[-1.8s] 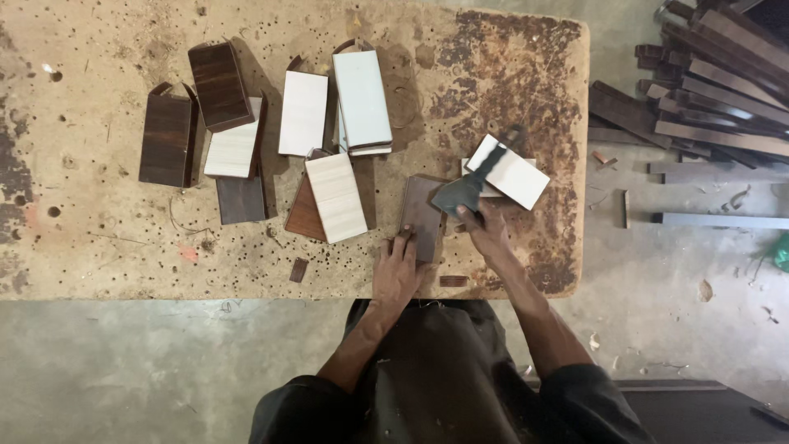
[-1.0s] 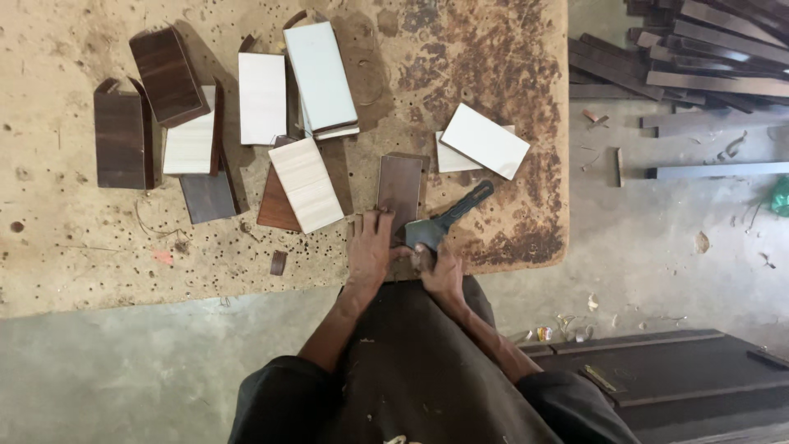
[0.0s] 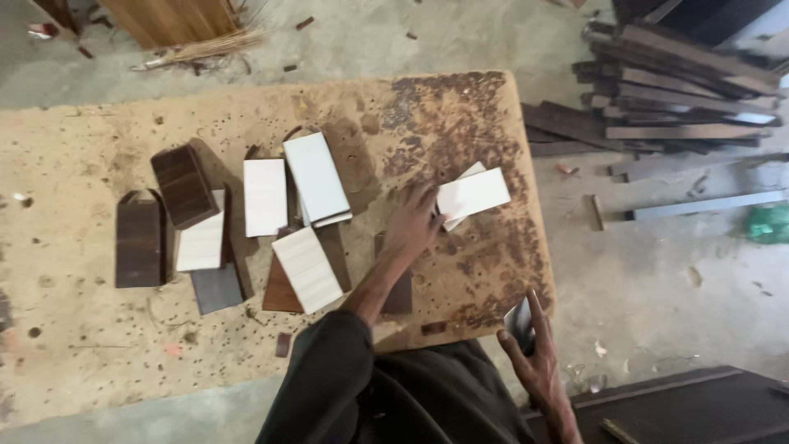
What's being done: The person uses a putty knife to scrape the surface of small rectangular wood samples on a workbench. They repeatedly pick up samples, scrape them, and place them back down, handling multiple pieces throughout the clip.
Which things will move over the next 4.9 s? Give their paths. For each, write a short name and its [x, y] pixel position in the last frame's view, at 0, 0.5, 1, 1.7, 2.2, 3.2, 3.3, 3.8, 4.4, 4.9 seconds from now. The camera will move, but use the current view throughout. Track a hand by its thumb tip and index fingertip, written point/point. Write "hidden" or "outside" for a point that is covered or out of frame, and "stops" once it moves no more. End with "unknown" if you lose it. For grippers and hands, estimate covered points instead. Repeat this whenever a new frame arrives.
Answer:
putty knife with black handle: [524, 331] [458, 332] [446, 297] [440, 261] [469, 296] [450, 258] [454, 284] [485, 349] [449, 267] [483, 360]
brown wood-grain sample: [396, 277] [401, 297] [408, 304] [402, 297] [393, 291] [380, 295] [376, 301] [417, 300] stops
left hand: [447, 223]/[437, 188] [400, 265]/[403, 257] [398, 275]/[405, 261] [383, 285]/[367, 273] [399, 268]/[403, 249] [399, 286]/[394, 276] [384, 293]/[378, 280] [411, 271]/[412, 258] [400, 269]/[402, 257] [429, 303]/[398, 264]
right hand: [505, 332]/[531, 295] [415, 329]/[445, 284] [406, 302]/[421, 256] [420, 295]/[397, 253] [425, 303]/[440, 259] [425, 296]/[415, 253] [423, 312]/[413, 269] [439, 345]/[457, 304] [410, 290]/[401, 243] [453, 361]/[459, 320]

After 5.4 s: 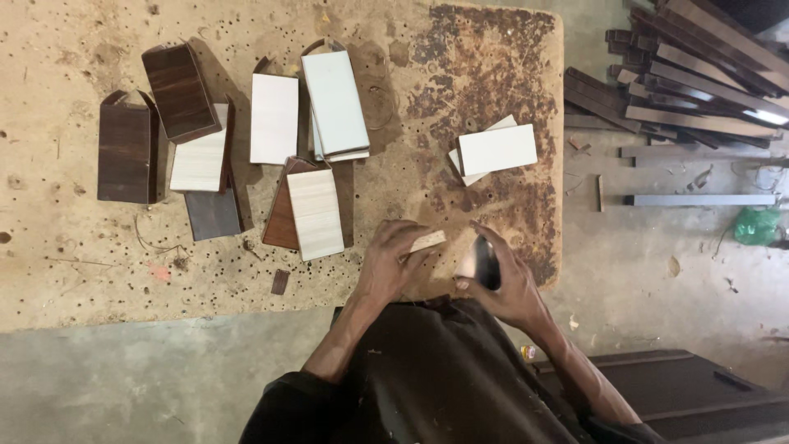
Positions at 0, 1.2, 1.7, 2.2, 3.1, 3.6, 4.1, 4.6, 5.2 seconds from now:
putty knife with black handle: [486, 266] [430, 159] [459, 233] [515, 288] [440, 252] [449, 228] [445, 242] [433, 215] [434, 206]
brown wood-grain sample: [417, 253] [394, 216] [393, 217] [418, 236] [401, 244] [400, 257] [382, 245] [382, 232] [371, 232]
left hand: [431, 252]/[429, 230] [412, 265]/[394, 222] [411, 253]/[397, 208] [408, 207]/[399, 193] [399, 206]/[403, 202] [403, 218]/[398, 195] [381, 208]/[379, 204] [387, 211]/[387, 189] [393, 226]/[378, 205]
right hand: [458, 283]/[483, 225] [403, 184]/[428, 171] [442, 277]/[456, 255] [517, 257]/[520, 230] [415, 238]/[423, 208] [407, 244]/[405, 196] [405, 259]/[412, 219] [399, 233]/[402, 193] [398, 219]/[385, 200]

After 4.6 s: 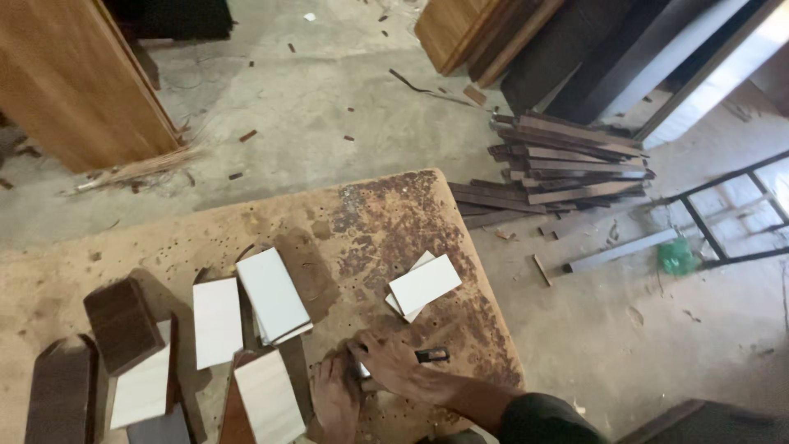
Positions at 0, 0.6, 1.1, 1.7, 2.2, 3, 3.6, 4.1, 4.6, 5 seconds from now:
putty knife with black handle: [394, 360] [393, 350] [449, 417] [413, 374] [393, 354] [449, 407] [484, 374] stops
brown wood-grain sample: [351, 392] [334, 407] [371, 399] [371, 401] [370, 402] [371, 409] [377, 340] [438, 286] [428, 285] [428, 285]
glossy pale blue-white sample: [272, 294] [272, 294] [272, 294] [272, 294] [272, 294] [272, 294] [272, 294] [272, 294] [273, 286] [203, 277]
left hand: [350, 372]/[345, 350] [358, 387]/[340, 369] [350, 368]/[345, 352] [345, 367]/[346, 350] [341, 361]/[343, 348] [340, 422]/[347, 389] [380, 329]/[366, 303] [440, 312]/[434, 269] [322, 290]/[259, 282] [247, 301]/[211, 293]
right hand: [367, 389]/[361, 347] [364, 374]/[346, 359] [403, 430]/[404, 383] [369, 399]/[367, 349] [358, 398]/[343, 346] [434, 435]/[433, 365] [458, 367]/[474, 330] [457, 369]/[471, 335] [457, 364]/[472, 331] [455, 362]/[473, 330]

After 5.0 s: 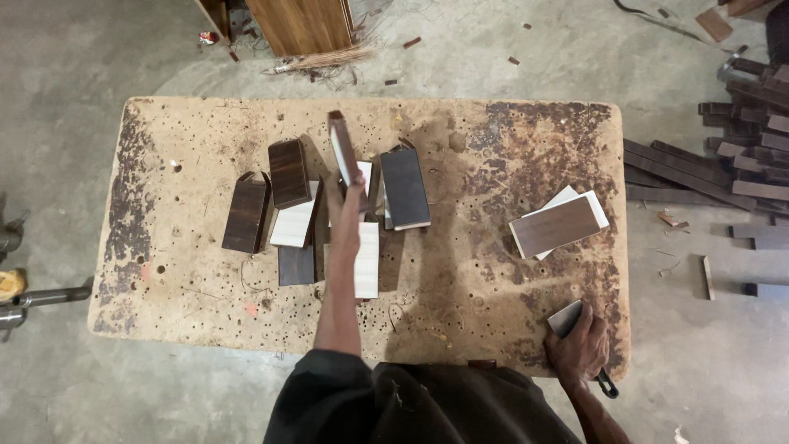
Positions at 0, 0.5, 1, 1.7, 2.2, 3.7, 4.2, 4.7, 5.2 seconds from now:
putty knife with black handle: [579, 343] [563, 351] [522, 325] [498, 300] [554, 329] [498, 310] [499, 312] [519, 297] [529, 356]
glossy pale blue-white sample: [344, 150] [444, 315] [447, 316] [450, 319] [450, 318] [441, 314] [441, 318] [441, 310] [448, 272]
left hand: [373, 184]/[347, 170] [450, 335]/[435, 292] [455, 306]/[451, 297] [457, 314]/[452, 305] [465, 325]/[455, 299] [460, 307]/[454, 299] [462, 314]/[456, 306] [477, 328]/[470, 289] [437, 318]/[425, 296]
right hand: [551, 319]/[587, 296] [558, 344]/[548, 335] [536, 354]/[539, 329] [510, 294]/[507, 295] [568, 348]/[569, 335] [508, 318]/[509, 315] [511, 311]/[509, 315] [525, 300]/[519, 291] [533, 366]/[528, 382]

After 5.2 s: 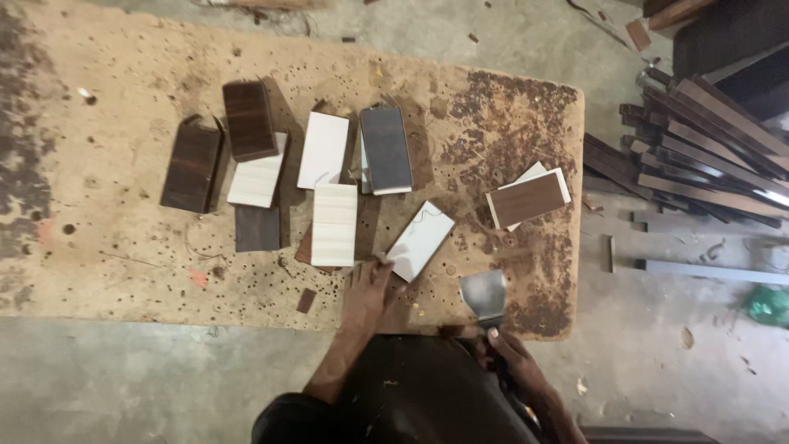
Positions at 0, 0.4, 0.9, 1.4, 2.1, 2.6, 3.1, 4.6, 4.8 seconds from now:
putty knife with black handle: [491, 321] [519, 310] [532, 332] [523, 370] [512, 414] [493, 352] [490, 280] [466, 275] [458, 282]
glossy pale blue-white sample: [419, 241] [420, 237] [418, 236] [417, 237] [408, 231] [425, 254] [431, 257] [425, 262] [418, 259]
left hand: [404, 287]/[393, 264] [381, 269]/[393, 241] [407, 246]/[401, 229] [422, 210]/[413, 205] [418, 269]/[412, 222] [416, 291]/[439, 255] [423, 306]/[436, 260] [416, 302]/[428, 258] [408, 296]/[422, 258]
right hand: [495, 330]/[489, 345] [511, 316]/[502, 300] [510, 328]/[524, 314] [500, 390]/[512, 370] [502, 414]/[517, 389] [497, 345]/[508, 344] [479, 293]/[484, 283] [450, 280]/[464, 277] [437, 286]/[443, 293]

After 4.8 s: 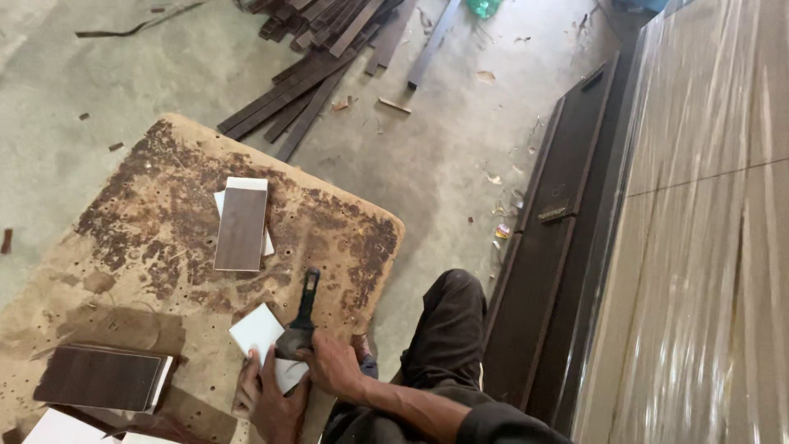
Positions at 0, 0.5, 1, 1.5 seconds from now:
putty knife with black handle: [302, 321] [366, 293] [500, 285] [393, 367]
glossy pale blue-white sample: [270, 348] [268, 343] [295, 344] [328, 345]
left hand: [307, 369]/[270, 345] [350, 359]/[332, 337] [298, 302]/[274, 285] [321, 299]/[310, 287]
right hand: [295, 348]/[309, 340] [392, 330]/[381, 318] [513, 265]/[511, 252] [359, 374]/[382, 321]

